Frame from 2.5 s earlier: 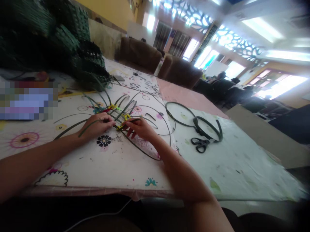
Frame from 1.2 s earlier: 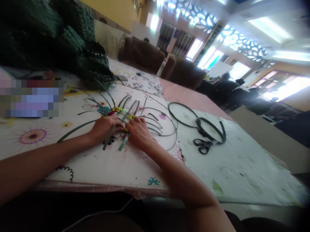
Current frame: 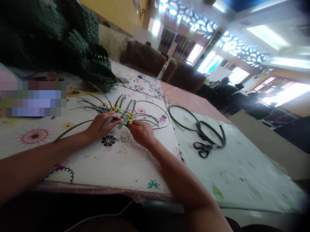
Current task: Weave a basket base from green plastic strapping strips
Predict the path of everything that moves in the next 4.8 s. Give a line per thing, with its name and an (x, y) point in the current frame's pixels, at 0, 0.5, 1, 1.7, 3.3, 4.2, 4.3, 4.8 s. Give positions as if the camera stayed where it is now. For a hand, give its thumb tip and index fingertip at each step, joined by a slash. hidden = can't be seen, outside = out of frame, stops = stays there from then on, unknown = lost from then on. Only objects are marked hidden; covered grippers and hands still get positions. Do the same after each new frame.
long thin green weaving strip: (166, 113) (168, 114) (164, 113) (166, 110) (168, 111) (163, 108) (161, 109) (158, 109)
left hand: (122, 121)/(120, 122) (121, 121)/(117, 124) (125, 127)/(126, 127) (124, 125)/(125, 125) (114, 111)/(112, 114) (120, 128)/(124, 127) (123, 131)/(125, 128) (124, 131)/(124, 133)
right hand: (130, 126)/(131, 131) (131, 126)/(131, 131) (129, 130)/(129, 133) (133, 130)/(131, 133) (131, 134)/(129, 135) stops

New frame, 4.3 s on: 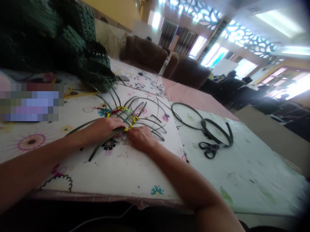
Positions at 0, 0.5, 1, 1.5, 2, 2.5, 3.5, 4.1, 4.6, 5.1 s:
long thin green weaving strip: (164, 108) (160, 108) (171, 111) (169, 110) (169, 107) (170, 107) (168, 99) (166, 101) (169, 106) (179, 105)
left hand: (123, 132)/(126, 130) (125, 132)/(124, 134) (129, 127)/(125, 129) (130, 132)/(130, 130) (130, 131)/(129, 131) (129, 131)/(128, 130) (130, 133)/(127, 132) (130, 132)/(127, 131) (124, 130)/(122, 129) (121, 129)/(119, 129)
right hand: (132, 137)/(130, 137) (131, 136)/(131, 137) (133, 131)/(133, 135) (133, 131)/(133, 134) (135, 131)/(130, 130) (134, 130)/(131, 130) (137, 125)/(135, 126) (140, 126)/(142, 129) (145, 130)/(146, 133) (187, 112)/(188, 108)

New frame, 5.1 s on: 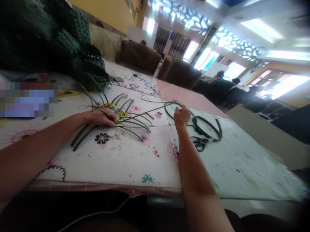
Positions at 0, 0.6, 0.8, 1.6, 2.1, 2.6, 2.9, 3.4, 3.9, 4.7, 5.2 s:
green strap basket base with colored clips: (113, 113) (114, 114) (115, 113) (112, 114) (114, 115) (117, 115) (116, 115) (119, 116) (118, 115) (124, 112) (129, 112)
long thin green weaving strip: (170, 103) (162, 99) (158, 100) (163, 118) (159, 114) (163, 119) (164, 122) (166, 121) (160, 103) (161, 111) (163, 105)
left hand: (115, 125)/(113, 126) (115, 126)/(113, 125) (114, 126)/(113, 126) (114, 127)/(113, 127) (113, 127)/(113, 128) (116, 129)/(115, 129) (122, 127)/(114, 127) (121, 127)/(117, 129) (119, 126)/(115, 126) (121, 115)/(121, 112) (126, 118)/(131, 110)
right hand: (177, 109)/(178, 106) (135, 121)/(137, 127) (135, 125)/(132, 128) (129, 132)/(128, 129) (120, 126)/(116, 127) (120, 124)/(118, 126) (121, 123)/(121, 126) (121, 129)/(120, 131) (124, 130)/(121, 130) (130, 123)/(130, 126) (136, 121)/(135, 123)

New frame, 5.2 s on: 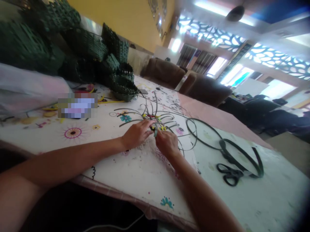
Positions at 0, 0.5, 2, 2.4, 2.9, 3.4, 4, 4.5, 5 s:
green strap basket base with colored clips: (154, 124) (152, 127) (150, 127) (150, 126) (149, 126) (150, 127) (147, 124) (148, 125) (146, 119)
long thin green weaving strip: (190, 122) (190, 124) (193, 131) (192, 132) (193, 133) (196, 125) (187, 112) (186, 110) (194, 109)
left hand: (151, 130)/(157, 123) (149, 133)/(149, 134) (148, 133)/(145, 133) (147, 134)/(148, 134) (150, 140)/(146, 138) (148, 136)/(145, 136) (145, 130)/(143, 131) (146, 131)/(143, 133) (141, 121)/(139, 122)
right hand: (158, 133)/(157, 135) (154, 138)/(152, 138) (153, 139)/(149, 138) (149, 136)/(146, 136) (149, 138)/(146, 138) (155, 131)/(152, 134) (156, 131)/(155, 134) (156, 131)/(153, 133) (172, 125)/(175, 130)

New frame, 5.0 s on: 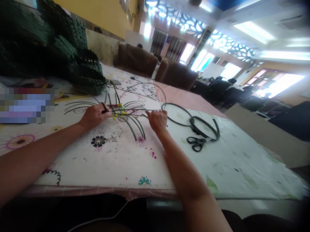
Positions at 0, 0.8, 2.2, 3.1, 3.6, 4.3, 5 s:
green strap basket base with colored clips: (117, 111) (119, 114) (126, 121) (126, 121) (126, 121) (125, 120) (124, 120)
long thin green weaving strip: (162, 93) (164, 108) (166, 122) (169, 129) (169, 131) stops
left hand: (112, 113)/(110, 115) (114, 119)/(112, 120) (120, 128)/(117, 130) (118, 129)/(116, 131) (117, 130)/(114, 132) (124, 129)/(121, 128) (122, 124)/(120, 125)
right hand: (145, 112)/(150, 116) (135, 120)/(134, 122) (130, 136)/(132, 141) (128, 139)/(121, 141) (127, 130)/(122, 131) (121, 121)/(123, 126) (124, 127)/(122, 130)

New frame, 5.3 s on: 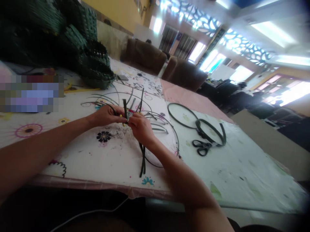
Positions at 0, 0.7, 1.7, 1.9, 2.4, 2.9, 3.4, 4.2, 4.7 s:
green strap basket base with colored clips: (131, 116) (137, 116) (134, 117) (134, 117) (128, 112) (121, 106) (124, 109) (130, 116) (131, 116)
long thin green weaving strip: (177, 135) (180, 134) (180, 135) (180, 136) (176, 131) (145, 124) (159, 107) (160, 110) (161, 111)
left hand: (128, 120)/(125, 121) (131, 122)/(133, 118) (128, 124)/(127, 125) (129, 126)/(129, 124) (123, 115)/(121, 115) (117, 111)/(115, 109) unknown
right hand: (130, 122)/(129, 128) (135, 122)/(133, 127) (133, 123)/(129, 127) (132, 123)/(129, 127) (138, 113)/(141, 122) (146, 127)/(146, 132) (162, 107)/(157, 107) (135, 125)/(130, 125) (133, 131)/(126, 125)

